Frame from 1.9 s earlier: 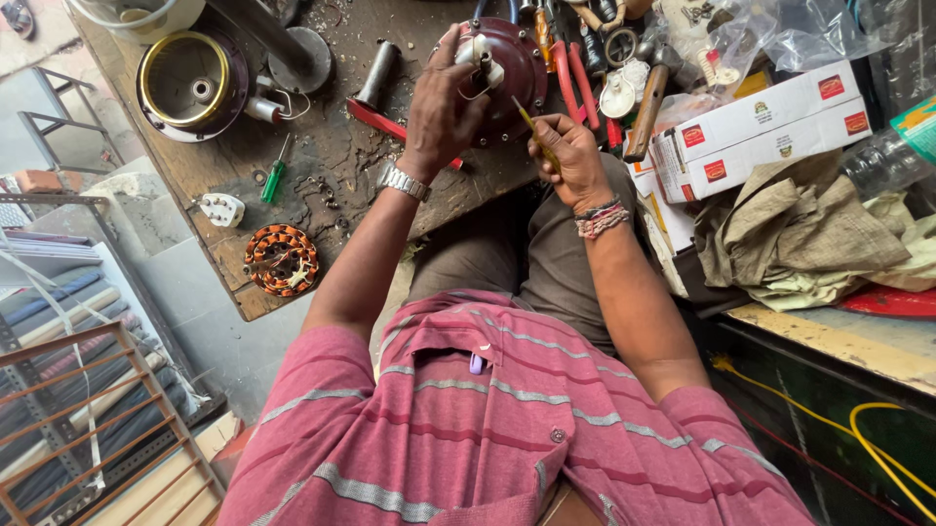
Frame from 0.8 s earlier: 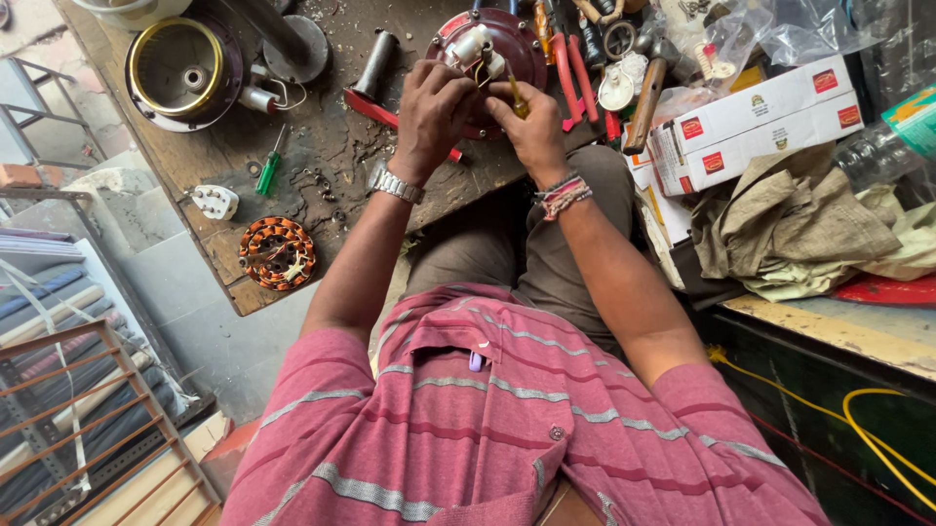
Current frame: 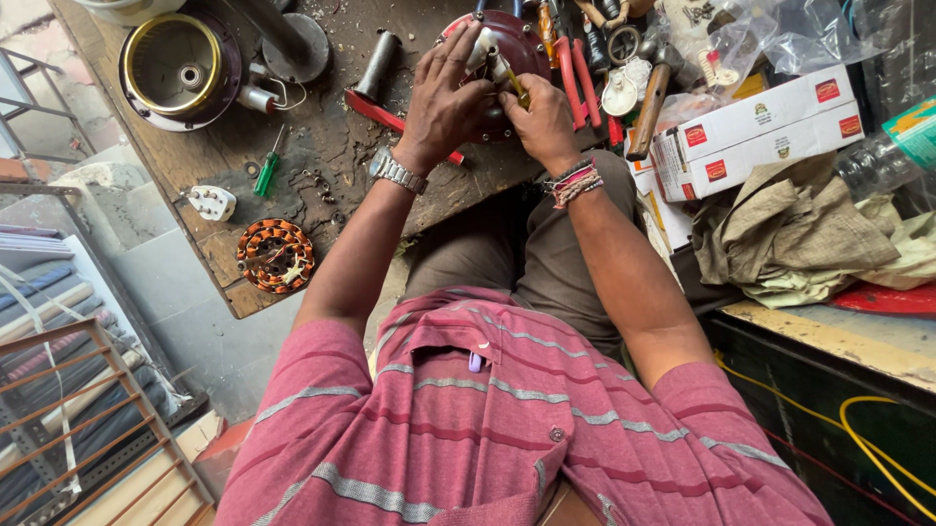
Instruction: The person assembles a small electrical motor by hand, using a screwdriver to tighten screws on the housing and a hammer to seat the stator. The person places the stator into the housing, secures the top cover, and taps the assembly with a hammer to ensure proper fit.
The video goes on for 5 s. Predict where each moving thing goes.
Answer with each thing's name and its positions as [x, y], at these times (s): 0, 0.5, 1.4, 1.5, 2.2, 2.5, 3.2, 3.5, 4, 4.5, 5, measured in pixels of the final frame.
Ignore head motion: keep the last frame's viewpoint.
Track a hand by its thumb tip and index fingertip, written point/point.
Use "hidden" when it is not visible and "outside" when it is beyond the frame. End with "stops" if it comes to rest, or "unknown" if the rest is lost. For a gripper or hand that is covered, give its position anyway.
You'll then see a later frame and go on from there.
yellow-handled screwdriver: [516, 86] [554, 103] [561, 109] [561, 109] [535, 110] [534, 113] [525, 106] [534, 106] [535, 103] [528, 103] [526, 105]
left hand: [489, 95]/[487, 87] [481, 85]/[472, 85] [478, 84]/[471, 85] [480, 85]/[473, 84] [488, 76]/[481, 77] stops
right hand: [503, 93]/[512, 92] [533, 105]/[537, 103] [537, 111]/[539, 106] [536, 111]/[538, 108] [528, 128]/[537, 95] [528, 121]/[541, 103] [527, 115]/[526, 112] [529, 112]/[538, 100] [530, 105]/[544, 96] [519, 105]/[533, 95] [516, 116]/[534, 87]

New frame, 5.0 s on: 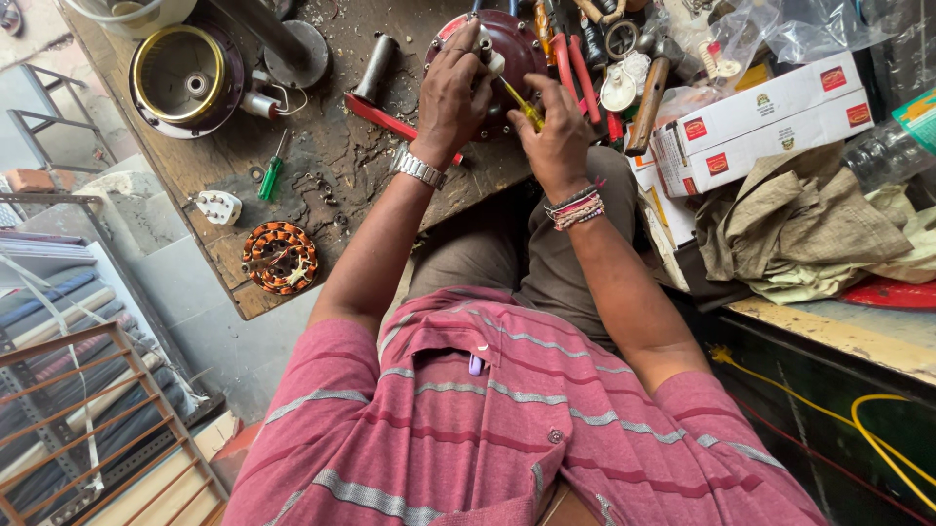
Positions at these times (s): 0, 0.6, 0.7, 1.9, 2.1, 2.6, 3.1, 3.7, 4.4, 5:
right hand: [514, 116]/[531, 86] [517, 112]/[534, 94] [518, 111]/[535, 97] [516, 97]/[529, 99] [514, 99]/[524, 97] [510, 104]/[537, 97] [516, 93]/[534, 99] [510, 108]/[533, 96] [515, 102]/[522, 95] [515, 103]/[515, 100]

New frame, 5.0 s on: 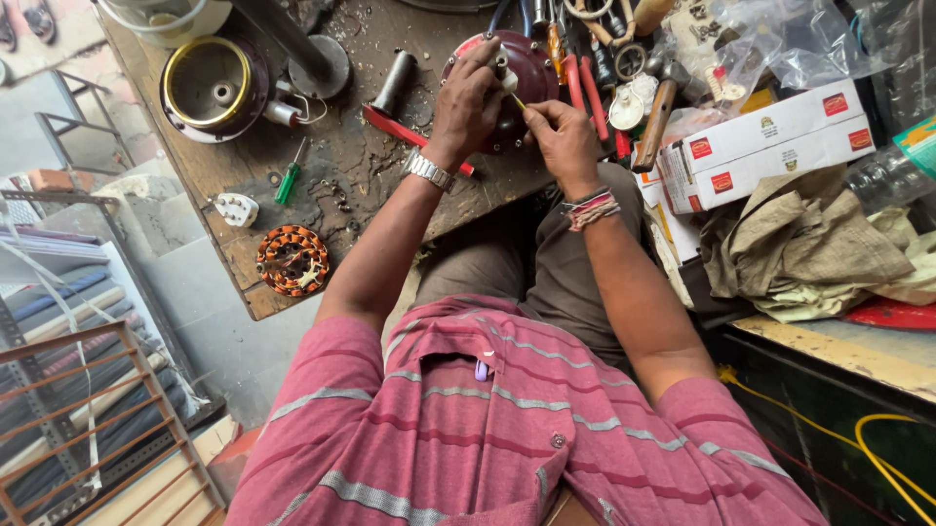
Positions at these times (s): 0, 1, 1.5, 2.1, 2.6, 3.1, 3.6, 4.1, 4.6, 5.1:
yellow-handled screwdriver: [524, 108] [548, 144] [545, 147] [547, 138] [544, 106] [541, 98] [545, 98] [540, 89] [539, 91] [521, 90]
left hand: [505, 88]/[492, 86] [479, 96]/[468, 91] [475, 86]/[465, 89] [484, 85]/[488, 64] [502, 91]/[505, 73] [508, 94]/[507, 85] [507, 92]/[508, 83] [505, 91]/[505, 83] [505, 96]/[509, 86] [508, 98]/[501, 89]
right hand: [526, 114]/[527, 111] [544, 155]/[554, 141] [542, 156]/[551, 143] [546, 150]/[553, 137] [514, 116]/[523, 101] [517, 93]/[522, 97] [528, 100]/[533, 88] [526, 94]/[532, 93] [519, 100]/[525, 88] [513, 104]/[529, 100]

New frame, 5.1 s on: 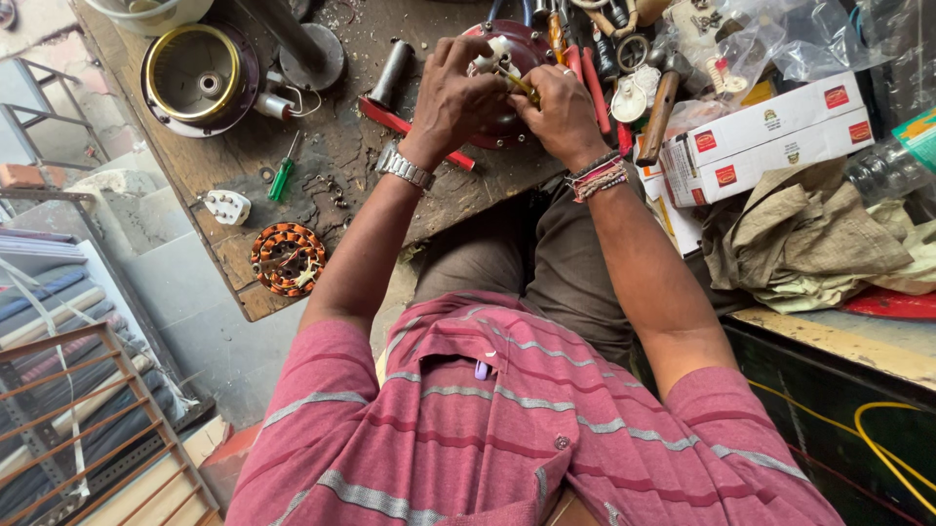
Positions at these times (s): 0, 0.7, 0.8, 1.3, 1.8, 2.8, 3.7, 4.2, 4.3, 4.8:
yellow-handled screwdriver: [519, 85] [563, 131] [562, 133] [561, 134] [560, 136] [546, 115] [532, 107] [538, 116] [531, 106] [528, 107]
left hand: [506, 94]/[499, 84] [490, 92]/[481, 86] [487, 91]/[479, 88] [497, 91]/[491, 83] stops
right hand: [511, 99]/[527, 95] [550, 129]/[556, 123] [549, 131]/[554, 125] [549, 134]/[555, 127] [548, 136]/[554, 129] [537, 120]/[546, 99] [539, 104]/[540, 107] [528, 117]/[550, 111] [536, 105]/[543, 115] [529, 105]/[538, 116]

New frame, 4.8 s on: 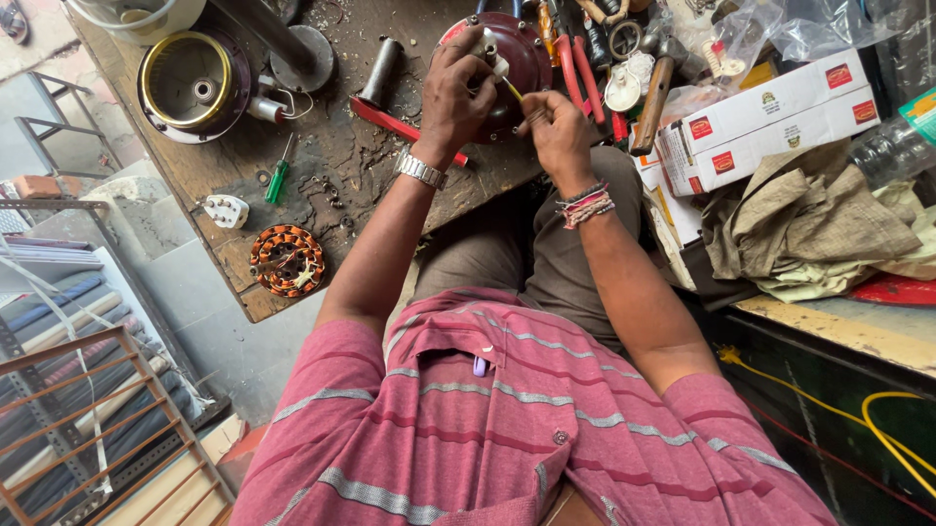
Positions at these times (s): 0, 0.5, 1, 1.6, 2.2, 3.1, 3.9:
yellow-handled screwdriver: [519, 98] [527, 106] [529, 103] [515, 95] [556, 134] [595, 122] [551, 129]
left hand: [492, 78]/[486, 73] [491, 79]/[483, 74] [492, 80]/[485, 73] [492, 80]/[487, 74] [504, 82]/[525, 61] [493, 45]/[492, 44] [499, 43]/[489, 45]
right hand: [520, 96]/[530, 106] [520, 104]/[539, 103] [523, 104]/[534, 104] [520, 100]/[512, 92] [555, 143]/[563, 129] [594, 124]/[592, 115] [545, 137]/[556, 123]

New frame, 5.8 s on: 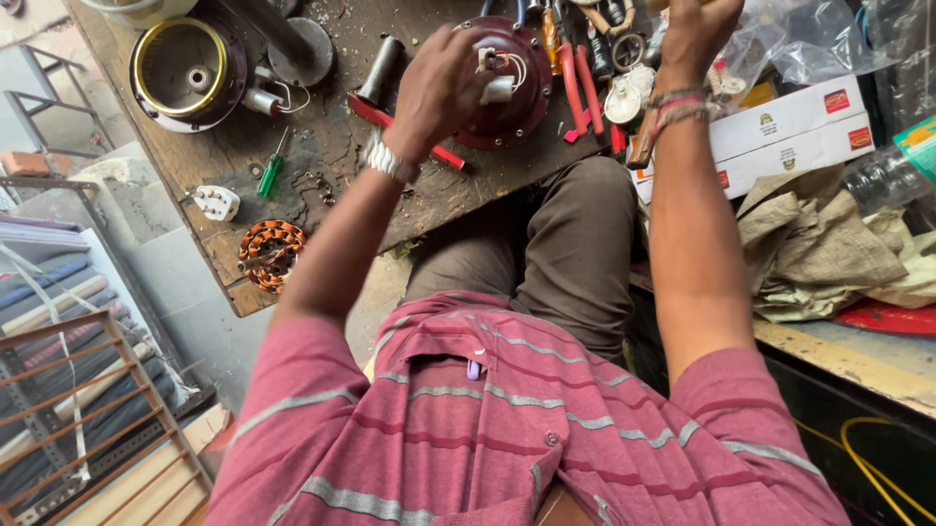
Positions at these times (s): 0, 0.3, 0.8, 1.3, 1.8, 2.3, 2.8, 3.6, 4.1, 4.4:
maroon motor housing with white capacitor: [494, 83] [489, 88] [485, 89] [484, 94] [480, 90] [479, 87] stops
yellow-handled screwdriver: hidden [640, 103] [596, 139] [565, 123] [587, 153] [554, 126] [547, 115] [529, 95] stops
small oil bottle with red cap: hidden [616, 88] [571, 138] [537, 130] [551, 148] [528, 125] [536, 110] [524, 89] stops
left hand: [487, 78]/[478, 40] [482, 111]/[473, 81] [449, 126]/[419, 107] [459, 109]/[439, 95] [464, 105]/[430, 98] [467, 101]/[464, 98] [467, 90]/[464, 95] [463, 83]/[464, 95] stops
right hand: outside [611, 92]/[633, 72] [564, 139]/[582, 102] [524, 146]/[553, 117] [538, 158]/[567, 131] [517, 140]/[538, 110] [533, 125]/[547, 97] [521, 107]/[534, 76] stops

